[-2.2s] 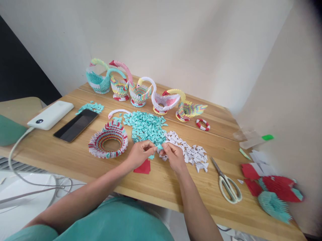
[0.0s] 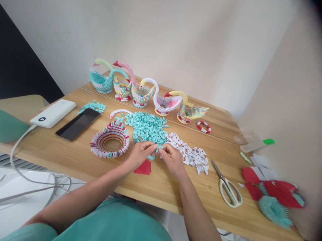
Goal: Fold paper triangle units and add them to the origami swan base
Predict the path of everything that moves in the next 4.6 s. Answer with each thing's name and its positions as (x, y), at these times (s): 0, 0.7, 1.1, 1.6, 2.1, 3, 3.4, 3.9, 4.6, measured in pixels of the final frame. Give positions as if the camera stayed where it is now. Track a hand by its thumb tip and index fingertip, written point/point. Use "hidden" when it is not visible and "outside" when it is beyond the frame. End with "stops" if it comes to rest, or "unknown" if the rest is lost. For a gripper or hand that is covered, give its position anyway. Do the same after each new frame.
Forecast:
left hand: (158, 146)/(156, 152) (155, 145)/(153, 149) (159, 147)/(156, 150) (157, 146)/(155, 150) (156, 148)/(156, 152) (160, 149)/(157, 145) (157, 150)/(158, 147) (157, 148)/(158, 150) (157, 148)/(158, 151)
right hand: (159, 149)/(160, 154) (158, 150)/(158, 154) (157, 150)/(162, 157) (156, 150)/(161, 156) (159, 147)/(158, 145) stops

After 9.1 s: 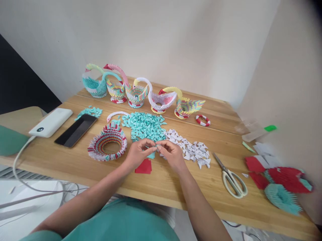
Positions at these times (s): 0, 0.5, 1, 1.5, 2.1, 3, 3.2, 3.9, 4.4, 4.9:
left hand: (156, 148)/(154, 147) (155, 147)/(155, 149) (154, 146)/(155, 149) (155, 150)/(158, 145) (153, 149)/(160, 142) (153, 146)/(154, 139) (153, 146)/(154, 139) (153, 148)/(156, 139) (155, 148)/(159, 141) (156, 144)/(155, 144)

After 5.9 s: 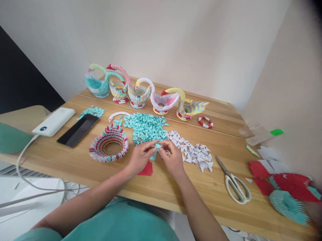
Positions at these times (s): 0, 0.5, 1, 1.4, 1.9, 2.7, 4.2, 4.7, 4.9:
left hand: (157, 149)/(158, 141) (159, 146)/(156, 148) (157, 145)/(156, 148) (158, 146)/(156, 149) (157, 145)/(156, 148) (160, 149)/(158, 143) (156, 146)/(155, 153) stops

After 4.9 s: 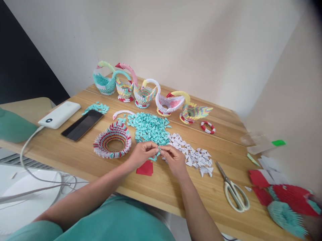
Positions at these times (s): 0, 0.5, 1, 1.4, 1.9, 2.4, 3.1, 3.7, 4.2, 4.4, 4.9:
left hand: (161, 150)/(158, 152) (160, 149)/(157, 151) (159, 149)/(157, 151) (160, 151)/(157, 152) (159, 148)/(158, 152) (159, 149)/(158, 151) (160, 150)/(158, 156) (160, 150)/(158, 154) (158, 143)/(158, 152) (161, 148)/(160, 150) (161, 154)/(165, 153)
right hand: (161, 151)/(158, 149) (160, 150)/(159, 146) (161, 149)/(159, 149) (162, 149)/(160, 150) (162, 148)/(160, 148) (160, 150)/(160, 147) (163, 148)/(162, 152) (163, 147)/(161, 146) (163, 150)/(157, 150) (163, 149)/(160, 148) (164, 151)/(164, 151)

